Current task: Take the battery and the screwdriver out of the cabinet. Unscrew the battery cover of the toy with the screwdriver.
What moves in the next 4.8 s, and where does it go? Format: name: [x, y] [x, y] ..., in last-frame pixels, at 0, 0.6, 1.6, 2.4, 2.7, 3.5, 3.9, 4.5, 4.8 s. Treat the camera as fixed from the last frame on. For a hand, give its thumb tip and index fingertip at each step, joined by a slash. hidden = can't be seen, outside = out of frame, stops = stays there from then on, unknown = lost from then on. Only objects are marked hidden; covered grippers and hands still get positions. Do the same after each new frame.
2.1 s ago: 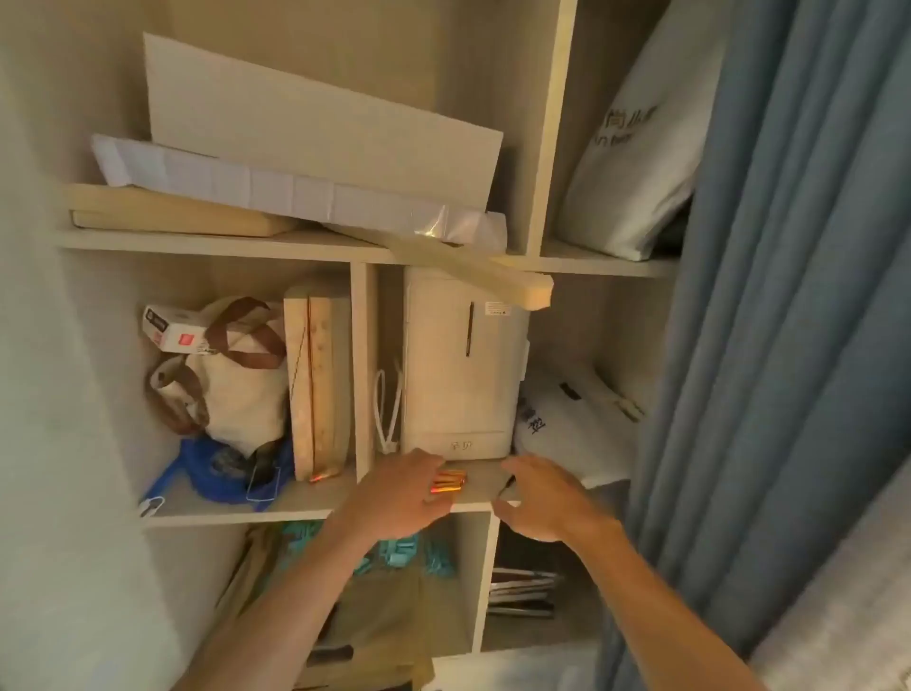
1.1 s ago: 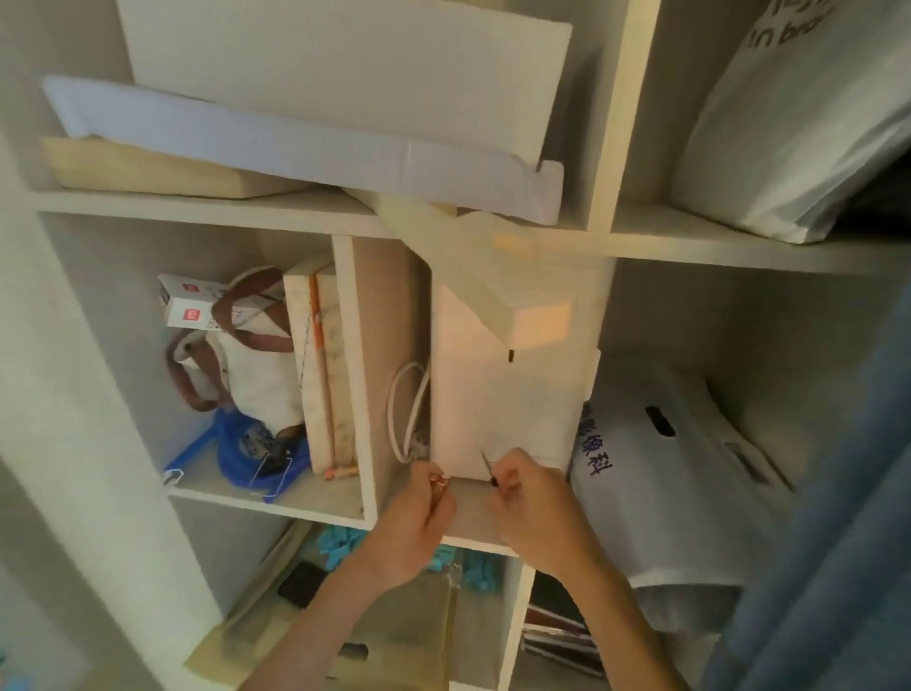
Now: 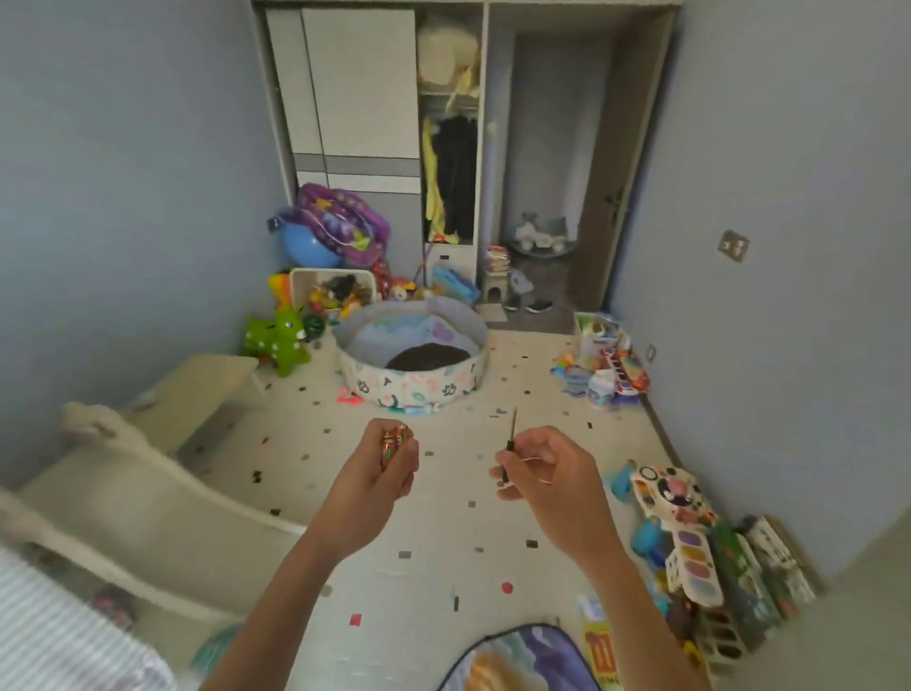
small black-handled screwdriver: [511, 443] [392, 272] [216, 234] [139, 327] [153, 379] [165, 392] [164, 386] stops
orange-red battery: [403, 439] [341, 277] [191, 233] [117, 331] [130, 352] [159, 399] stops
orange-red battery: [394, 442] [338, 279] [191, 231] [117, 329] [131, 350] [161, 397] stops
orange-red battery: [387, 447] [335, 284] [188, 237] [118, 335] [131, 356] [161, 403] stops
left hand: [411, 439]/[408, 451] [345, 285]/[345, 291] [187, 252]/[191, 251] [121, 349]/[123, 344] [154, 412]/[152, 415] [163, 412]/[149, 413] [153, 401]/[134, 399] [165, 398]/[145, 396] [167, 396]/[149, 394]
right hand: [507, 456]/[513, 453] [394, 282]/[395, 279] [220, 241]/[220, 236] [144, 331]/[143, 327] [158, 383]/[156, 378] [170, 394]/[169, 392] [169, 387]/[167, 386] [173, 380]/[171, 380] [173, 380]/[170, 380]

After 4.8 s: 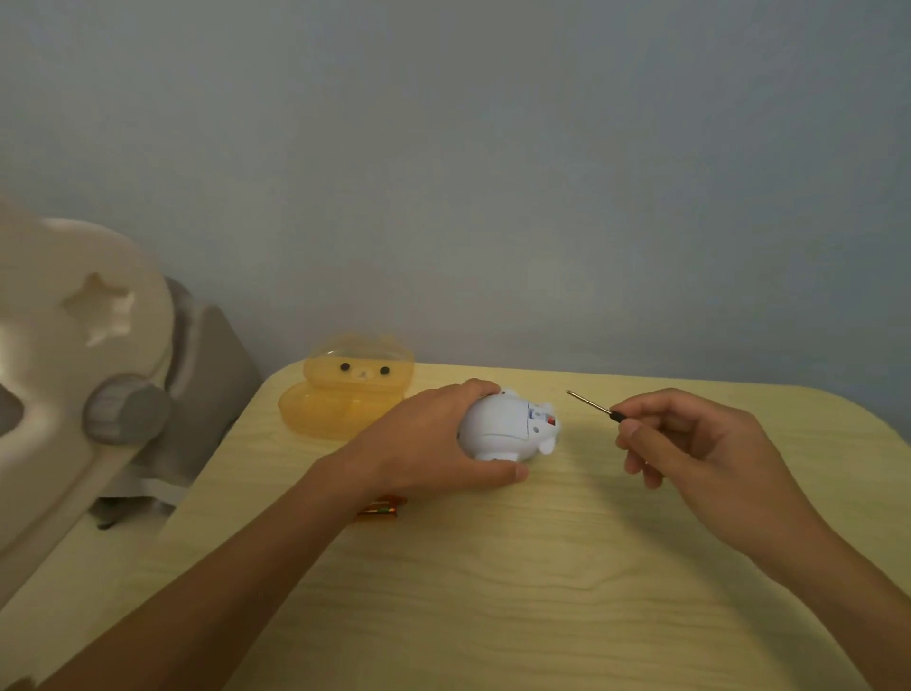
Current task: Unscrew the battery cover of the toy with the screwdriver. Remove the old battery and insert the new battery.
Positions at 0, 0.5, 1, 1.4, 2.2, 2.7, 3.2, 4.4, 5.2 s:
small black-handled screwdriver: [609, 413] [641, 471] [636, 512] [626, 525] [626, 500] [627, 514] [634, 515] [673, 551] [673, 551]
pale blue animal toy: [505, 429] [513, 486] [514, 507] [517, 511] [516, 511] [517, 511] [516, 511] [586, 533] [601, 554]
pale blue battery cover: [498, 420] [509, 482] [510, 501] [516, 507] [514, 508] [516, 506] [515, 505] [567, 529] [541, 507]
left hand: [525, 468]/[512, 393] [533, 572]/[522, 441] [549, 597]/[505, 470] [544, 598]/[507, 472] [545, 599]/[506, 477] [547, 599]/[507, 478] [546, 595]/[506, 475] [623, 649]/[578, 490] [589, 565]/[584, 487]
right hand: [630, 428]/[616, 421] [663, 477]/[662, 471] [654, 516]/[648, 512] [635, 501]/[653, 546] [641, 482]/[644, 486] [646, 501]/[643, 504] [649, 516]/[634, 506] [616, 575]/[603, 456] [621, 574]/[606, 504]

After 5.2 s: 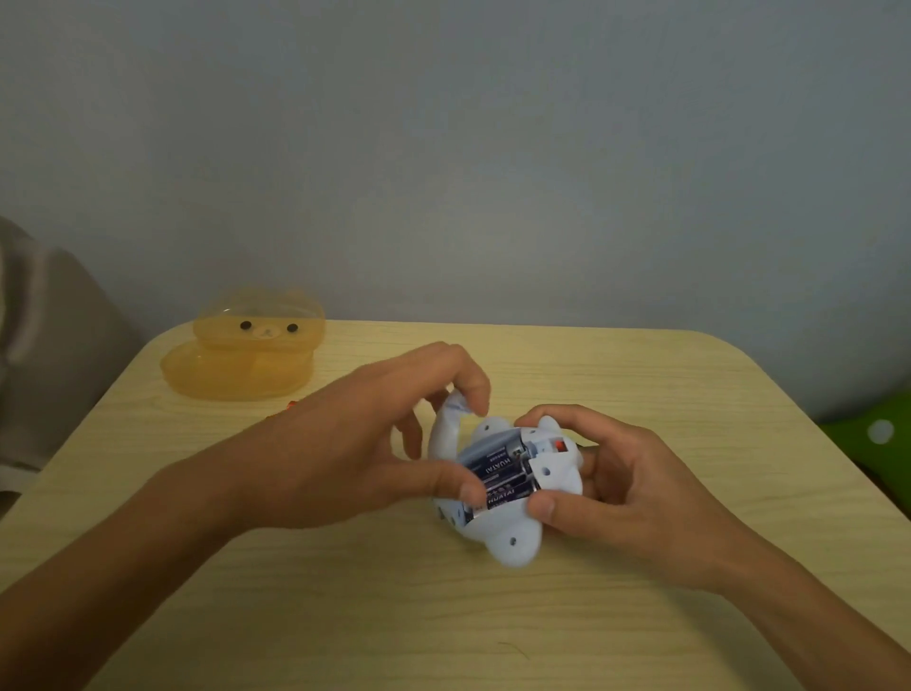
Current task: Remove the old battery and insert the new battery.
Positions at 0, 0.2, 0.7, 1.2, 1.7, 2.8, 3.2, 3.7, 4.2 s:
pale blue animal toy: [508, 482] [528, 482] [560, 489] [500, 502] [474, 495] [468, 477] [467, 490] [463, 508] [460, 492]
pale blue battery cover: [447, 439] [437, 371] [460, 428] hidden hidden hidden hidden hidden [447, 417]
dark blue battery: [492, 460] [512, 459] [543, 465] [470, 477] [450, 439] [276, 359] stops
dark blue battery: [501, 477] [518, 478] [552, 487] [486, 497] [460, 494] [456, 473] [448, 488] [431, 499] [354, 366]
dark blue battery: [505, 493] [524, 498] [559, 508] [506, 515] [469, 513] [477, 490] [458, 507] [467, 520] [459, 515]
left hand: [492, 487]/[489, 415] [484, 394]/[468, 336] [488, 417]/[499, 380] [504, 502]/[513, 462] [460, 456]/[448, 432] [456, 492]/[466, 448] [494, 549]/[480, 483] [500, 549]/[437, 487] [366, 352]/[367, 337]
right hand: [525, 496]/[514, 435] [548, 497]/[542, 431] [591, 505]/[566, 438] [528, 509]/[496, 444] [503, 506]/[481, 436] [492, 497]/[472, 429] [485, 505]/[468, 432] [479, 522]/[459, 449] [492, 512]/[474, 440]

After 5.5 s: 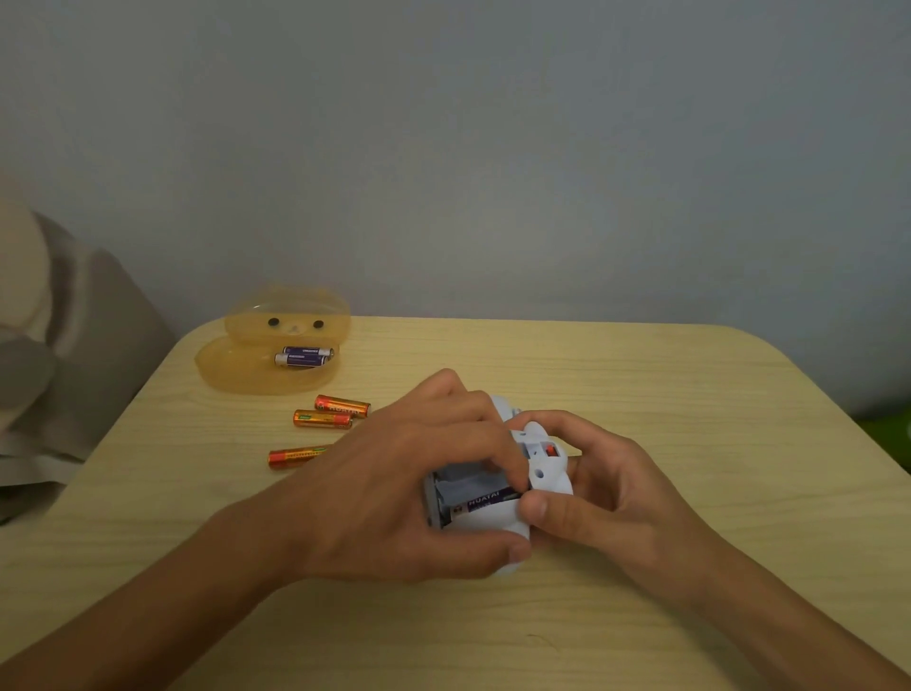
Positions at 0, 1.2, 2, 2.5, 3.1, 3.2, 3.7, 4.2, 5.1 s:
pale blue animal toy: [495, 482] [489, 483] [494, 479] [490, 474] [492, 475] [492, 478] [492, 468] [493, 467] [497, 455]
orange-red battery: [343, 406] [343, 406] [352, 405] [428, 375] [476, 437] [472, 447] [479, 446] [479, 446] [485, 427]
orange-red battery: [323, 419] [323, 419] [323, 419] [323, 419] [323, 419] [323, 419] [323, 419] [323, 436] [477, 451]
dark blue battery: [483, 503] [308, 355] hidden hidden [299, 374] stops
left hand: [524, 544]/[526, 493] [301, 352]/[319, 336] [381, 402]/[379, 399] [422, 367]/[462, 367] [489, 441]/[501, 423] [487, 448]/[503, 430] [327, 410]/[331, 407] [335, 429]/[358, 408] [473, 454]/[471, 441]
right hand: [522, 496]/[499, 433] [522, 502]/[502, 436] [528, 498]/[508, 431] [521, 493]/[505, 428] [512, 487]/[497, 425] [514, 490]/[498, 426] [525, 486]/[510, 428] [525, 487]/[507, 427] [518, 477]/[511, 411]

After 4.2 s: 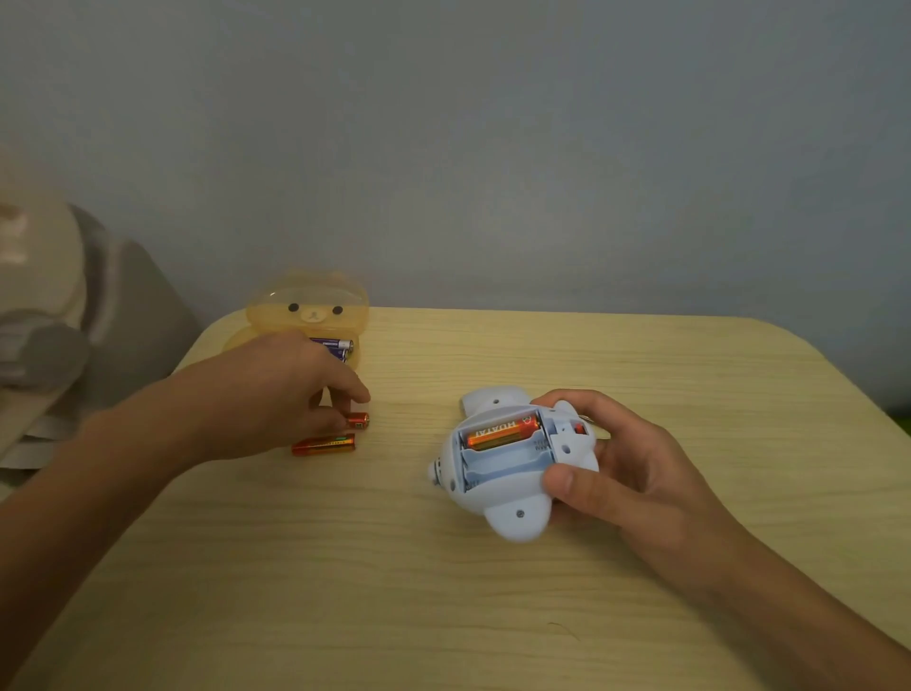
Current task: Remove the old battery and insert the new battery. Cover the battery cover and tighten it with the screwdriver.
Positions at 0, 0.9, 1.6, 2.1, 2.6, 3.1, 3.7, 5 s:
pale blue animal toy: [514, 456] [517, 445] [510, 434] [514, 443] [511, 455] [532, 451] [615, 450] [563, 434]
pale blue battery cover: [494, 398] hidden hidden hidden hidden hidden [502, 407] [475, 384]
orange-red battery: [503, 432] [510, 416] [502, 409] [505, 416] [517, 420] [529, 425] [604, 425] [556, 409]
orange-red battery: [347, 420] [507, 437] [498, 430] [502, 440] [517, 442] [531, 444] [609, 442] [552, 429]
orange-red battery: [325, 446] hidden [331, 443] [408, 410] [502, 449] [534, 460] [611, 456] [558, 443]
left hand: [356, 417]/[377, 397] [494, 442]/[491, 430] [333, 450]/[335, 423] [413, 423]/[439, 407] [514, 471]/[533, 432] [527, 484]/[538, 469] [524, 421]/[530, 364] [450, 419]/[468, 355]
right hand: [546, 476]/[528, 416] [539, 467]/[532, 401] [544, 446]/[529, 393] [537, 464]/[535, 397] [529, 477]/[522, 405] [551, 472]/[547, 407] [651, 475]/[637, 409] [591, 460]/[583, 395]

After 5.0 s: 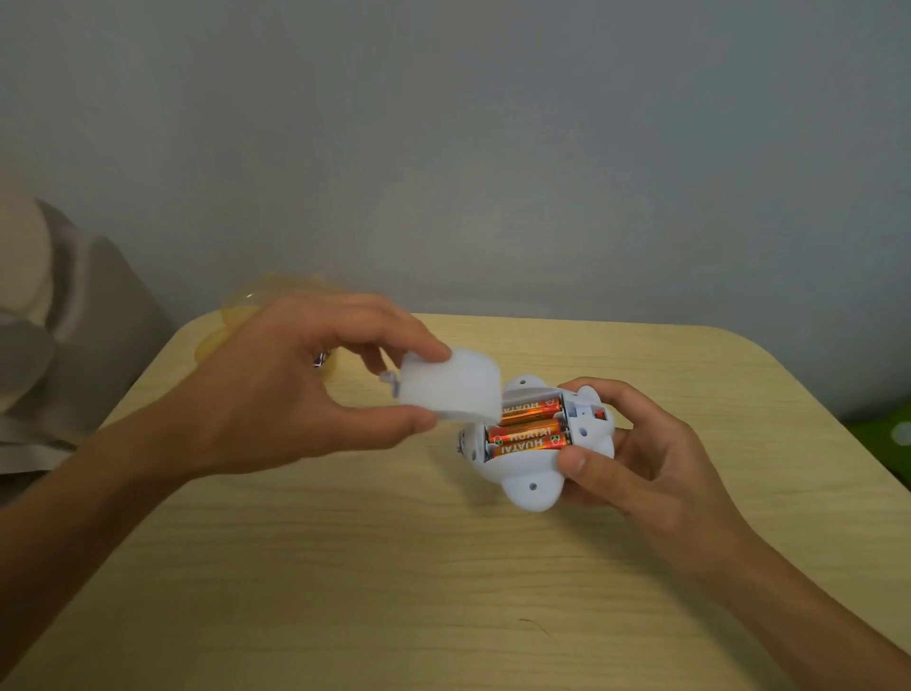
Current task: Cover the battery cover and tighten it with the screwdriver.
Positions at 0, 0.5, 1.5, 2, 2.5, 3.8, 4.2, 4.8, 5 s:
pale blue animal toy: [535, 435] [512, 439] [507, 440] [514, 437] [521, 437] [502, 439] [499, 446] [500, 446] [510, 432]
pale blue battery cover: [450, 385] [489, 419] [488, 421] [385, 446] [384, 456] [483, 420] [484, 430] [488, 441] [499, 428]
orange-red battery: [530, 410] hidden hidden [505, 414] [513, 412] hidden hidden hidden hidden
orange-red battery: [524, 429] hidden hidden [504, 432] [511, 431] hidden hidden hidden hidden
orange-red battery: [530, 443] hidden hidden [508, 447] [514, 446] hidden hidden hidden hidden
left hand: [425, 418]/[444, 357] [465, 450]/[478, 387] [498, 465]/[496, 378] [363, 476]/[431, 413] [437, 466]/[374, 412] [497, 471]/[504, 386] [505, 472]/[516, 384] [500, 479]/[504, 399] [519, 468]/[517, 385]
right hand: [562, 460]/[555, 397] [536, 463]/[534, 399] [534, 466]/[534, 403] [539, 461]/[537, 398] [548, 462]/[542, 399] [521, 462]/[525, 393] [541, 408]/[515, 402] [539, 426]/[526, 407] [547, 412]/[534, 395]

